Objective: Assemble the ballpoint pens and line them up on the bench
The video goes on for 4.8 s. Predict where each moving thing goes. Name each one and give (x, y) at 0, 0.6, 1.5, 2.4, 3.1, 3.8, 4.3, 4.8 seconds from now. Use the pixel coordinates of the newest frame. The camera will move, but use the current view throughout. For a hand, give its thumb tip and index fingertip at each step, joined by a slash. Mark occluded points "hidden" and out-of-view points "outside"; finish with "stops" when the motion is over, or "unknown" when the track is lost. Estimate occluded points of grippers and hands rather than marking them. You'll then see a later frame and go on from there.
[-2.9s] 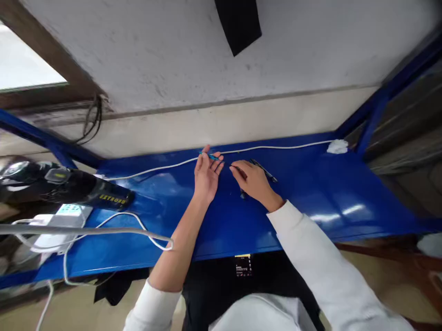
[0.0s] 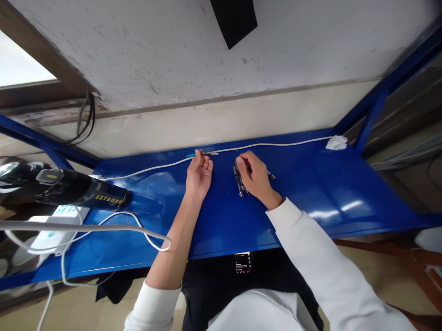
light blue ballpoint pen: (202, 154) (207, 155) (222, 161) stops
left hand: (198, 149)/(200, 152) (218, 154)/(217, 154) (233, 163)/(230, 160) (233, 162)/(232, 162) (229, 160)/(230, 160) stops
right hand: (239, 160)/(238, 165) (230, 166)/(231, 169) (231, 167)/(236, 167) (231, 166)/(235, 168) (230, 166)/(232, 167) (231, 165)/(230, 165) (232, 165)/(231, 167) (230, 165)/(229, 164)

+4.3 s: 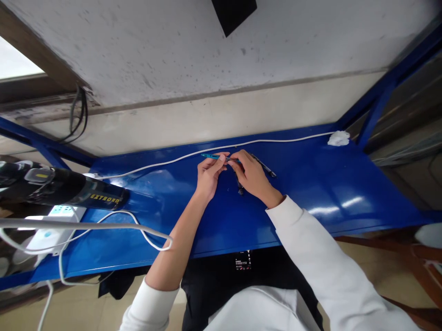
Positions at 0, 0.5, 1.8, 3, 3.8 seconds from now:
light blue ballpoint pen: (220, 157) (219, 157) (220, 157) (266, 163) (267, 163)
left hand: (225, 156)/(226, 156) (225, 156)/(226, 156) (222, 154)/(228, 155) (183, 147)/(205, 150) (183, 148)/(205, 150)
right hand: (231, 163)/(230, 164) (229, 163)/(228, 161) (227, 163)/(227, 168) (283, 139)/(282, 157) (286, 139)/(283, 157)

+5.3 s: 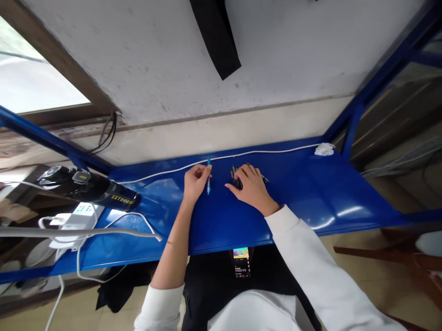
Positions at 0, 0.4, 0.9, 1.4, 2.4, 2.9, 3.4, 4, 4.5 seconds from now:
light blue ballpoint pen: (209, 176) (209, 186) (212, 188) stops
black ballpoint pen with grey grip: (233, 178) (233, 178) (233, 178) (229, 183) (230, 165) (221, 168) stops
left hand: (211, 166)/(209, 174) (213, 178)/(207, 184) (215, 176)/(206, 185) (212, 167)/(204, 181) (198, 159)/(207, 169) (217, 167)/(223, 165) (217, 167)/(220, 166) (218, 165)/(218, 165) (220, 164)/(221, 162)
right hand: (227, 184)/(235, 180) (231, 185)/(237, 185) (232, 185)/(238, 187) (230, 187)/(237, 190) (237, 173)/(235, 176) (229, 174)/(227, 185) (227, 178)/(227, 188) (227, 178)/(225, 174) (231, 176)/(228, 174)

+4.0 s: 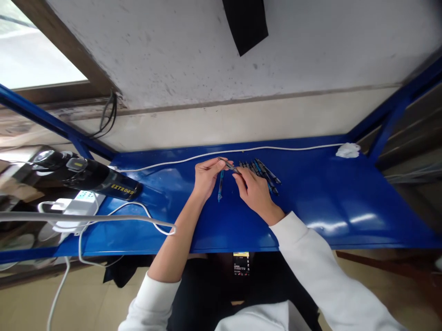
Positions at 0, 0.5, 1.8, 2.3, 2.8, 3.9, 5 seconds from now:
black ballpoint pen with grey grip: (232, 168) (235, 166) (228, 182) (226, 183) (233, 161) stops
right hand: (235, 176)/(233, 170) (238, 173)/(236, 171) (228, 187)/(228, 185) (227, 188)/(226, 188) (233, 169)/(232, 170) (238, 164)/(233, 169) (238, 164)/(239, 167)

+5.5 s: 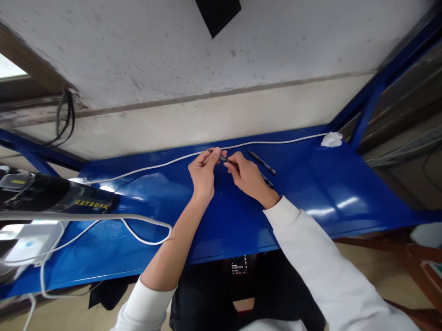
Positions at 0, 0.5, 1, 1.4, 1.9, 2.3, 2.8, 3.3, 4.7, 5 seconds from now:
black ballpoint pen with grey grip: (223, 158) (224, 158) (219, 157) (195, 150) (202, 151) (208, 151) (211, 151) (211, 150) (217, 151) (217, 151)
left hand: (219, 149)/(221, 152) (220, 149)/(221, 153) (213, 146)/(216, 151) (181, 139)/(189, 138) (190, 140)/(197, 140) (196, 141)/(203, 141) (201, 142)/(208, 141) (221, 149)/(212, 140) (225, 151)/(218, 146) (227, 154)/(219, 145)

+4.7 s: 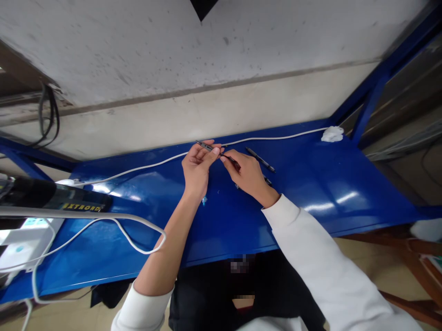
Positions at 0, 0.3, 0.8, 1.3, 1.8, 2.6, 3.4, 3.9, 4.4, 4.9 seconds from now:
black ballpoint pen with grey grip: (212, 149) (212, 149) (191, 144) (197, 145) (195, 143) (216, 151) stops
left hand: (220, 149)/(213, 143) (223, 152)/(213, 143) (186, 141)/(183, 141) (198, 142)/(193, 139) (209, 145)/(199, 136) (227, 155)/(222, 148) (225, 153)/(222, 149) (223, 152)/(220, 151) (223, 151)/(219, 152) (221, 150)/(218, 148)
right hand: (222, 159)/(221, 161) (221, 160)/(226, 164) (230, 153)/(231, 160) (223, 157)/(226, 160) (222, 160)/(225, 165) (222, 160)/(228, 161) stops

